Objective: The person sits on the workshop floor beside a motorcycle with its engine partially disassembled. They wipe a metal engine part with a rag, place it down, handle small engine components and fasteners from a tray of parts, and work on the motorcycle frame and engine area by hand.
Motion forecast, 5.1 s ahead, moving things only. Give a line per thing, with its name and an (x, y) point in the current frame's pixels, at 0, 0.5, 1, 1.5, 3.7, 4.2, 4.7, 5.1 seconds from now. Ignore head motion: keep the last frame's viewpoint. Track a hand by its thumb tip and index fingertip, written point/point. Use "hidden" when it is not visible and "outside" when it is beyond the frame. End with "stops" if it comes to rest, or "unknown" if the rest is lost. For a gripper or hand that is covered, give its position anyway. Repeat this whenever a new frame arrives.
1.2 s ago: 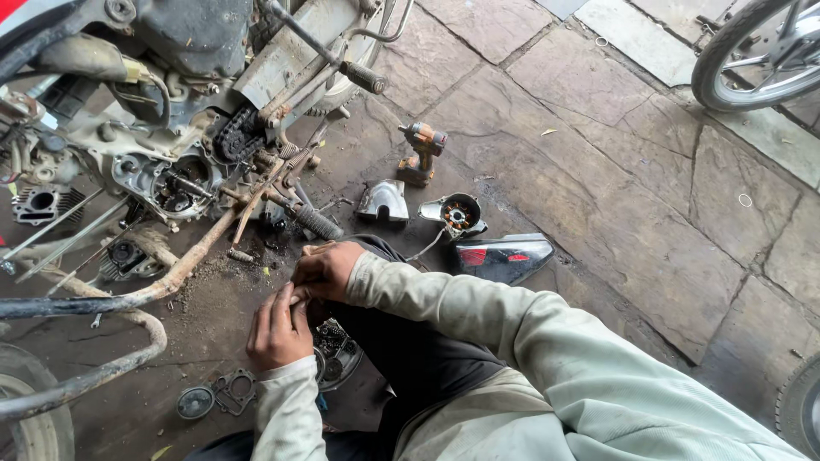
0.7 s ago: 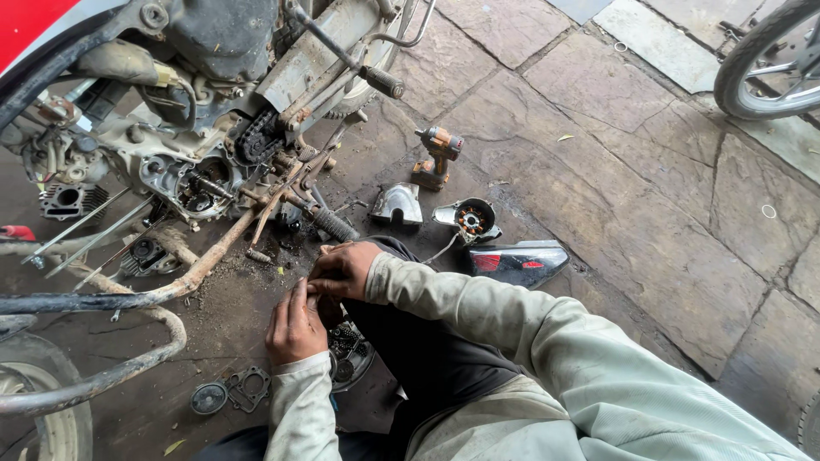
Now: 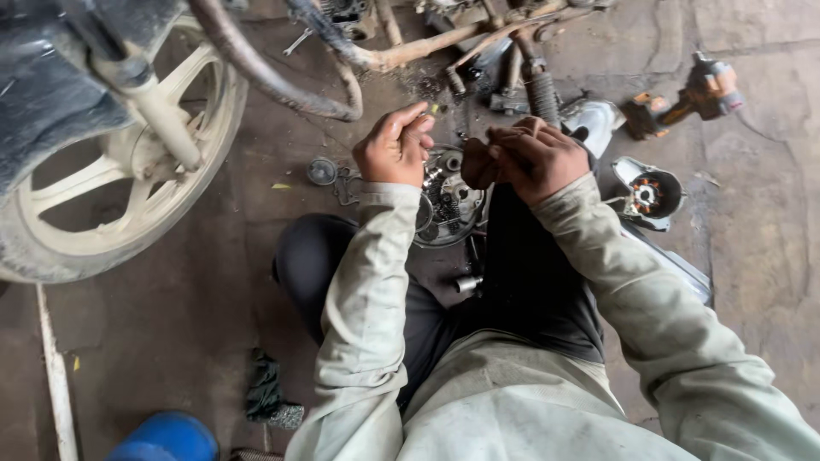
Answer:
brown cloth rag: (480, 163) (478, 166) (477, 167) (474, 163) hidden hidden (606, 249) (625, 256)
left hand: (423, 120)/(422, 105) (415, 114)/(418, 109) (426, 116)/(420, 108) (426, 111)/(414, 121) (453, 113)/(436, 89) (451, 108)/(437, 90) (453, 195)/(441, 184) (462, 224)/(456, 207)

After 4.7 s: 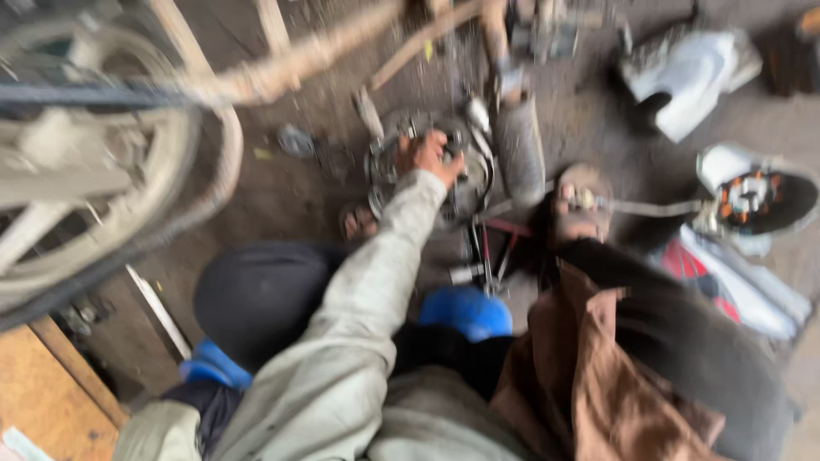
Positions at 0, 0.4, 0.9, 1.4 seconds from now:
brown cloth rag: (583, 374) (596, 410) (612, 412) (450, 365)
left hand: (460, 158)/(445, 144) (468, 200)/(462, 178) (469, 211)/(459, 185) (443, 375)/(485, 350)
right hand: (592, 422)/(612, 440) outside outside outside

